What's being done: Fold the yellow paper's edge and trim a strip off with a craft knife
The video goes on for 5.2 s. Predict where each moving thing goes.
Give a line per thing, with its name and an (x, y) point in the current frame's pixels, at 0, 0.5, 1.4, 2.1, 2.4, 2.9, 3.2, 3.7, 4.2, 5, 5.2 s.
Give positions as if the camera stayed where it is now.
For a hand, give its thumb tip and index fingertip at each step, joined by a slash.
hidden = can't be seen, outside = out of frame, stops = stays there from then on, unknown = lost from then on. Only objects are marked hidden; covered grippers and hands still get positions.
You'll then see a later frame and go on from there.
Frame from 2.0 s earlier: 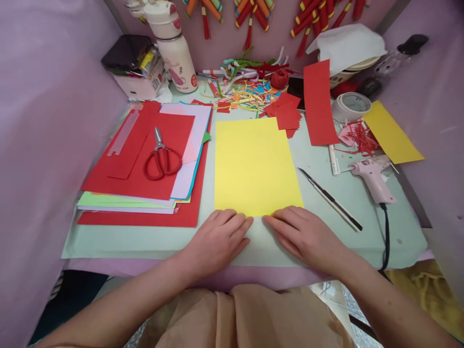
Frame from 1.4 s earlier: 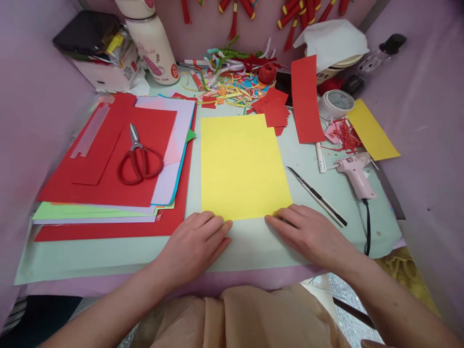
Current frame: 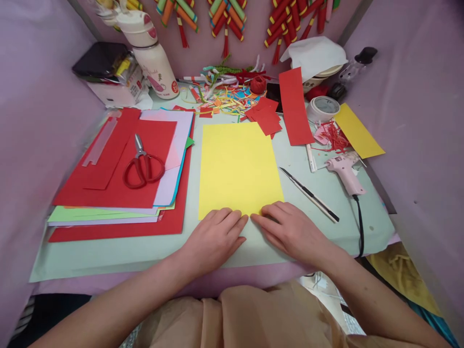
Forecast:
black and silver craft knife: (310, 195) (310, 195) (310, 195) (308, 192) (312, 200) (313, 225) (309, 225) (308, 229) (299, 229) (307, 226) (302, 223)
left hand: (243, 235)/(246, 218) (231, 231)/(234, 220) (195, 232)/(196, 224) (252, 267)/(255, 214) (263, 258)/(266, 211) (273, 261)/(280, 211) (272, 263)/(281, 212) unknown
right hand: (264, 227)/(252, 219) (268, 223)/(259, 220) (300, 226)/(291, 220) (309, 204)/(312, 187) (318, 213)/(315, 198) (329, 245)/(321, 223) (326, 245)/(314, 224) (326, 252)/(312, 228) (319, 256)/(305, 231) (322, 247)/(311, 225) (317, 243)/(305, 223)

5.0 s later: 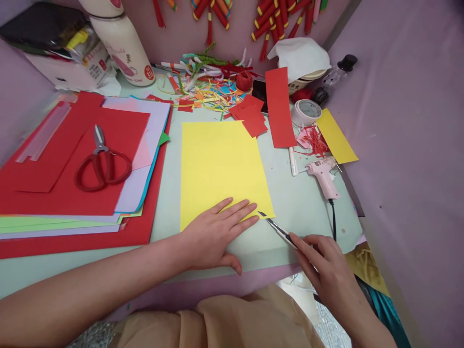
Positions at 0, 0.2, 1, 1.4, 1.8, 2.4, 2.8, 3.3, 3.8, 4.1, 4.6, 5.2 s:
black and silver craft knife: (284, 234) (280, 232) (274, 239) (268, 235) (267, 240) (270, 236) (267, 233) (261, 237) (259, 242) (252, 235) (245, 243) (256, 234)
left hand: (244, 273)/(258, 218) (245, 271)/(257, 218) (240, 274)/(252, 216) (227, 276)/(243, 219) (228, 275)/(243, 219) (241, 271)/(248, 212) (226, 275)/(237, 217) unknown
right hand: (298, 253)/(289, 232) (294, 249)/(283, 230) (289, 259)/(279, 239) (283, 253)/(272, 234) (284, 260)/(272, 240) (286, 255)/(275, 235) (281, 251)/(270, 231) (278, 255)/(264, 236) (275, 259)/(263, 240) (268, 252)/(255, 234) (261, 259)/(249, 242) (270, 252)/(259, 233)

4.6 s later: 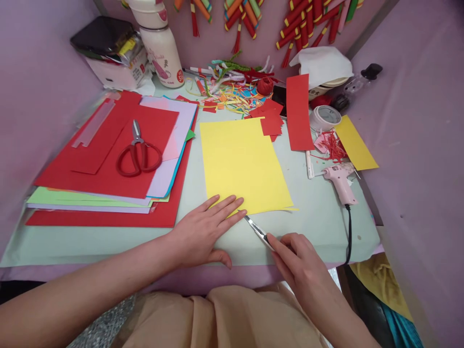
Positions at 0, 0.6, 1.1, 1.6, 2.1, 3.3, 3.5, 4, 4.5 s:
large yellow paper sheet: (243, 165) (248, 161) stops
black and silver craft knife: (262, 235) (272, 228) (269, 233) (262, 231) (267, 227) (268, 227) (269, 228) stops
thin yellow paper strip: hidden hidden hidden hidden (254, 244) (271, 234) (259, 237) (264, 198) (273, 206)
left hand: (232, 267)/(245, 213) (233, 262)/(244, 208) (231, 263)/(242, 210) (231, 264)/(242, 208) (234, 257)/(238, 220) (248, 202)/(248, 205) (242, 219)/(254, 216) (251, 205)/(249, 207) (241, 214)/(243, 216)
right hand: (277, 252)/(266, 235) (284, 247)/(275, 228) (282, 252)/(273, 232) (275, 251)/(265, 232) (282, 245)/(273, 226) (281, 246)/(272, 228) stops

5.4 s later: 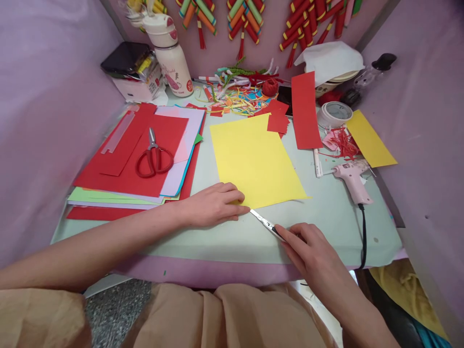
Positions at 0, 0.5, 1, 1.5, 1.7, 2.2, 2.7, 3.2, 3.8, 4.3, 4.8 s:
black and silver craft knife: (271, 227) (268, 226) (266, 224) (266, 223) (265, 224) (257, 232) (244, 232) (290, 216) (272, 160) stops
thin yellow paper strip: (279, 202) (277, 203) (275, 205) (277, 205) (276, 204) (275, 205) (272, 205) (265, 207) (268, 200) (266, 206) hidden
left hand: (238, 216)/(248, 210) (238, 217)/(252, 209) (238, 220)/(253, 211) (237, 211)/(253, 211) (236, 212)/(253, 210) (236, 211)/(252, 211) (237, 206)/(254, 214) (234, 208)/(249, 212) (238, 203)/(237, 208) (234, 206)/(237, 212) (220, 92)/(217, 98)
right hand: (286, 244)/(275, 225) (285, 243)/(271, 223) (287, 242)/(270, 222) (288, 242)/(271, 222) (288, 244)/(270, 223) (284, 250)/(261, 228) (269, 248)/(247, 229) (305, 234)/(291, 215) (280, 167)/(272, 162) stops

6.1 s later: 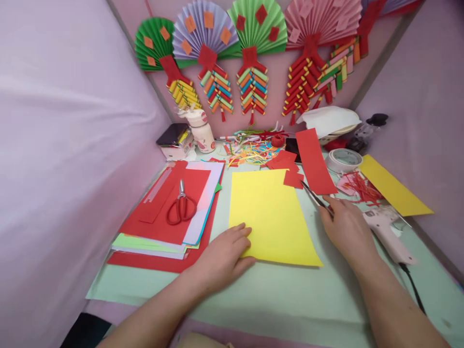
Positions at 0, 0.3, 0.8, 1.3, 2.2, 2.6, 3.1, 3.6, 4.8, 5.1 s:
left hand: (253, 260)/(251, 252) (250, 250)/(246, 255) (253, 252)/(245, 257) (253, 257)/(244, 259) (287, 266)/(265, 254) (286, 261)/(267, 253) (285, 256)/(268, 252) (285, 258)/(268, 252) (286, 255)/(269, 252) (285, 254)/(269, 252)
right hand: (322, 206)/(320, 197) (304, 235)/(301, 228) (297, 255)/(308, 260) (298, 262)/(311, 263) (300, 258)/(315, 265) (301, 259)/(315, 264) (303, 253)/(315, 261) (309, 258)/(314, 269) (301, 254)/(315, 264) (313, 263)/(315, 264)

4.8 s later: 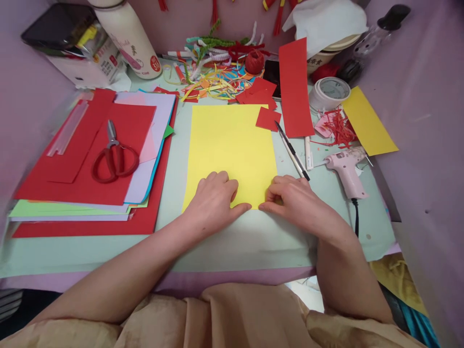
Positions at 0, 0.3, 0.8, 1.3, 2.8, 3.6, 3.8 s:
right hand: (263, 201)/(275, 209) (273, 208)/(276, 209) (274, 205)/(276, 209) (272, 205)/(277, 208) (261, 234)/(257, 212) stops

